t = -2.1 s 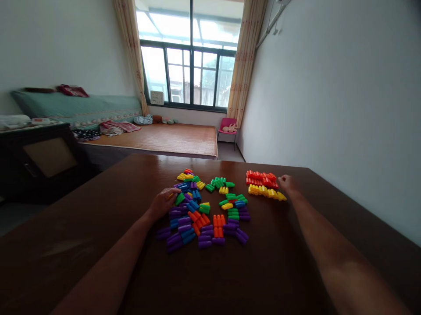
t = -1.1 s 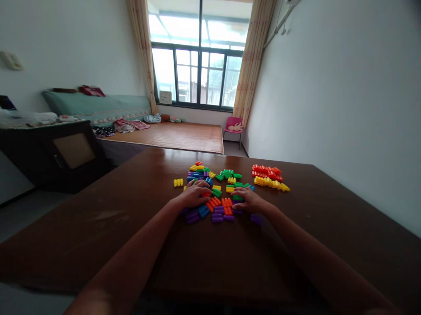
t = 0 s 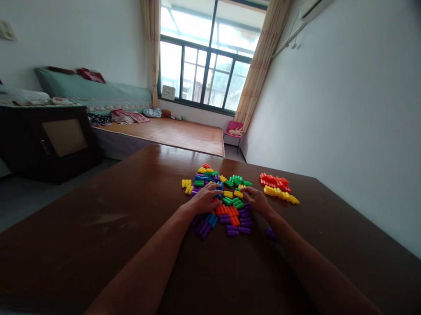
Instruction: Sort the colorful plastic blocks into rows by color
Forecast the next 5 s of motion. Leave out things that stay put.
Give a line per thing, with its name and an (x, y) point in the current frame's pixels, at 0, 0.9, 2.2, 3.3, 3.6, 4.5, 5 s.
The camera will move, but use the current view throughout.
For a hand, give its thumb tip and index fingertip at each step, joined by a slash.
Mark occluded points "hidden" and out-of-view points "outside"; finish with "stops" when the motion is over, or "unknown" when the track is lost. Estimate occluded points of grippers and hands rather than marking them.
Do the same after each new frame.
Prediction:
yellow plastic block: (228, 194) (228, 194) (228, 194) (228, 194) (228, 194) (233, 194) (278, 198)
yellow plastic block: (186, 183) (186, 183) (186, 183) (186, 183) (186, 183) (195, 186) (195, 185)
left hand: (221, 202)/(223, 194) (218, 186)/(221, 184) (199, 183)/(204, 183) (199, 183)/(205, 182) (200, 184)/(206, 183) (189, 179)/(193, 175) (192, 181)/(195, 177)
right hand: (243, 193)/(240, 192) (240, 205)/(236, 198) (248, 231)/(246, 218) (263, 204)/(261, 200) (264, 198)/(262, 195) (233, 194)/(230, 190) (277, 195)/(280, 199)

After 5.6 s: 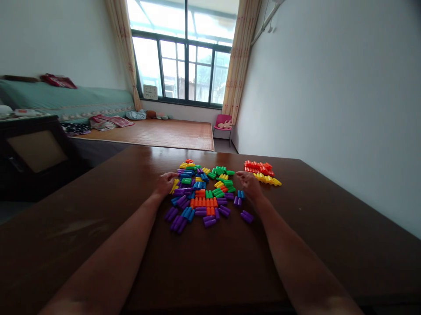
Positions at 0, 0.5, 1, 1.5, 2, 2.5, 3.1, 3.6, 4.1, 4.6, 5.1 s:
yellow plastic block: (219, 184) (218, 187) (262, 184) stops
yellow plastic block: (224, 177) (224, 177) (224, 177) (224, 177) (227, 181) (221, 181) (250, 175) (259, 180) stops
right hand: (239, 178)/(236, 175) (221, 188)/(217, 185) (264, 183)/(267, 185) (237, 177)/(236, 173) (231, 181)/(231, 181) (221, 181)/(224, 177) (250, 176)/(250, 174) (259, 182)/(260, 180) (267, 181)/(265, 181) (222, 192)/(219, 189) (226, 200)/(226, 198)

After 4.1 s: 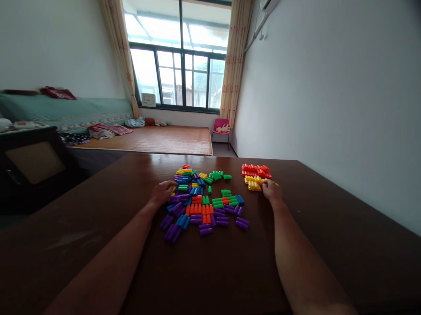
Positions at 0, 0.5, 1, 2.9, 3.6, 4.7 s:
purple plastic block: (229, 210) (229, 210) (229, 210) hidden (264, 194) hidden
purple plastic block: (219, 213) (219, 213) (219, 213) (219, 213) (219, 213) (247, 192)
right hand: (264, 184)/(263, 184) (218, 197)/(215, 194) (222, 206)/(223, 204) (227, 213)/(227, 207) (265, 195)/(268, 196) (246, 197)/(249, 195)

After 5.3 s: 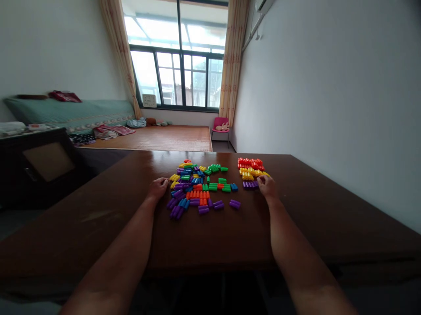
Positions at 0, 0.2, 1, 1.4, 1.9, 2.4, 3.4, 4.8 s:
purple plastic block: (218, 205) (218, 205) (258, 185) (257, 184) (261, 188) stops
purple plastic block: hidden hidden hidden hidden hidden (187, 189) (241, 194) (248, 189)
right hand: (256, 179)/(256, 180) (233, 191)/(231, 189) (261, 183)/(264, 184) (257, 183)/(256, 181) (216, 190)/(213, 187) (187, 190)/(182, 185) (245, 189)/(241, 185) (250, 195)/(245, 186)

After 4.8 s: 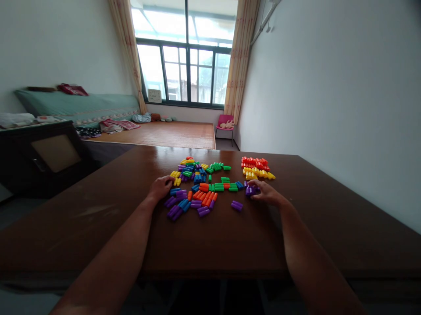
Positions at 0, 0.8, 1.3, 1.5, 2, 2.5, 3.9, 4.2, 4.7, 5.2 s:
purple plastic block: (182, 195) (182, 195) (182, 195) (182, 197) (218, 180) (260, 195) (250, 195) stops
purple plastic block: (174, 213) (174, 213) (174, 213) (174, 213) (174, 213) (174, 213) (174, 213) (174, 213) (174, 213) (188, 211)
left hand: (172, 182)/(175, 180) (172, 182)/(176, 181) (172, 183)/(176, 182) (172, 183)/(176, 182) (172, 182)/(176, 181) (172, 182)/(175, 181) (177, 176)/(180, 179) (174, 174)/(176, 180) stops
right hand: (253, 197)/(249, 187) (221, 191)/(219, 188) (180, 215)/(177, 209) (182, 195)/(182, 192) (222, 181)/(221, 179) (263, 200)/(262, 195) (224, 210)/(219, 195) (219, 166)/(222, 162) (189, 186)/(188, 181) (193, 218)/(185, 207)

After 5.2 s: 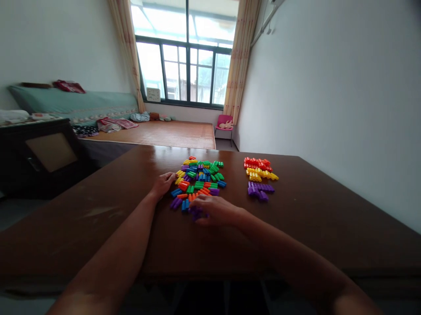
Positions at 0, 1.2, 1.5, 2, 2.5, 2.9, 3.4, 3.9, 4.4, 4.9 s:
purple plastic block: (196, 212) (263, 190) stops
left hand: (177, 174)/(179, 176) (178, 178)/(179, 177) (179, 178)/(179, 178) (183, 180)/(186, 182) (181, 178)/(182, 181) stops
right hand: (201, 218)/(192, 207) (264, 197)/(261, 188) (263, 192)/(262, 183) (224, 194)/(222, 193) (204, 180)/(202, 176) (227, 177)/(231, 173) (237, 178)/(240, 176) (234, 172)/(236, 170) (237, 165)/(239, 166) (275, 181)/(273, 181)

